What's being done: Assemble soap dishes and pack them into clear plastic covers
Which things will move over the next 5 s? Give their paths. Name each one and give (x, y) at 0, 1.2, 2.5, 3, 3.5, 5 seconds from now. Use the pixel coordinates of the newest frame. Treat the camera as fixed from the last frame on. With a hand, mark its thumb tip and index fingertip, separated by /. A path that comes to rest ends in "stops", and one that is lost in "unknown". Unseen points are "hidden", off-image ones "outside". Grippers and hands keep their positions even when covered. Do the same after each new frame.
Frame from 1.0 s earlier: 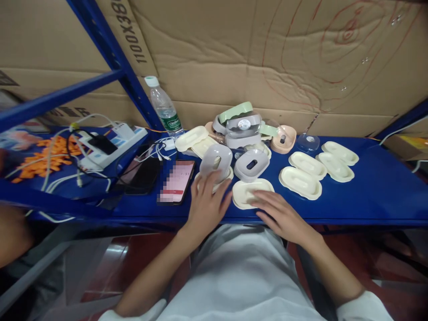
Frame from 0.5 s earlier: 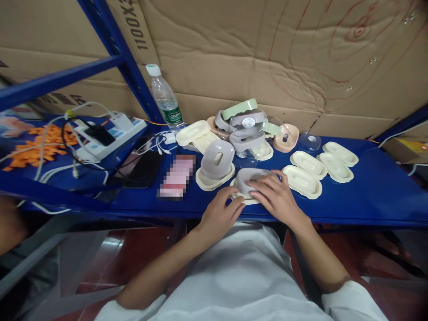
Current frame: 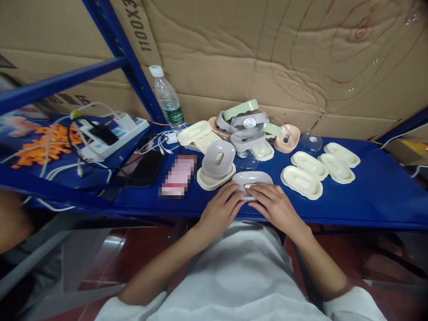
cream soap dish base: (252, 195) (258, 192) (260, 193) (256, 202) (256, 203) hidden
lavender slotted soap dish tray: (252, 185) (259, 182) (259, 182) (256, 190) (257, 191) (379, 183)
lavender slotted soap dish tray: (219, 158) (213, 150) (214, 160) stops
clear plastic cover: hidden hidden (260, 151) (263, 153) (257, 185) (379, 179)
left hand: (241, 202)/(245, 195) (215, 179)/(215, 168) (248, 202)/(251, 193) (245, 203)/(245, 200) (246, 204)/(250, 182) (236, 195)/(239, 189)
right hand: (251, 204)/(245, 191) (255, 194)/(254, 186) (260, 156)/(257, 148) (272, 163)/(272, 152) (269, 197)/(268, 175) (364, 188)/(388, 181)

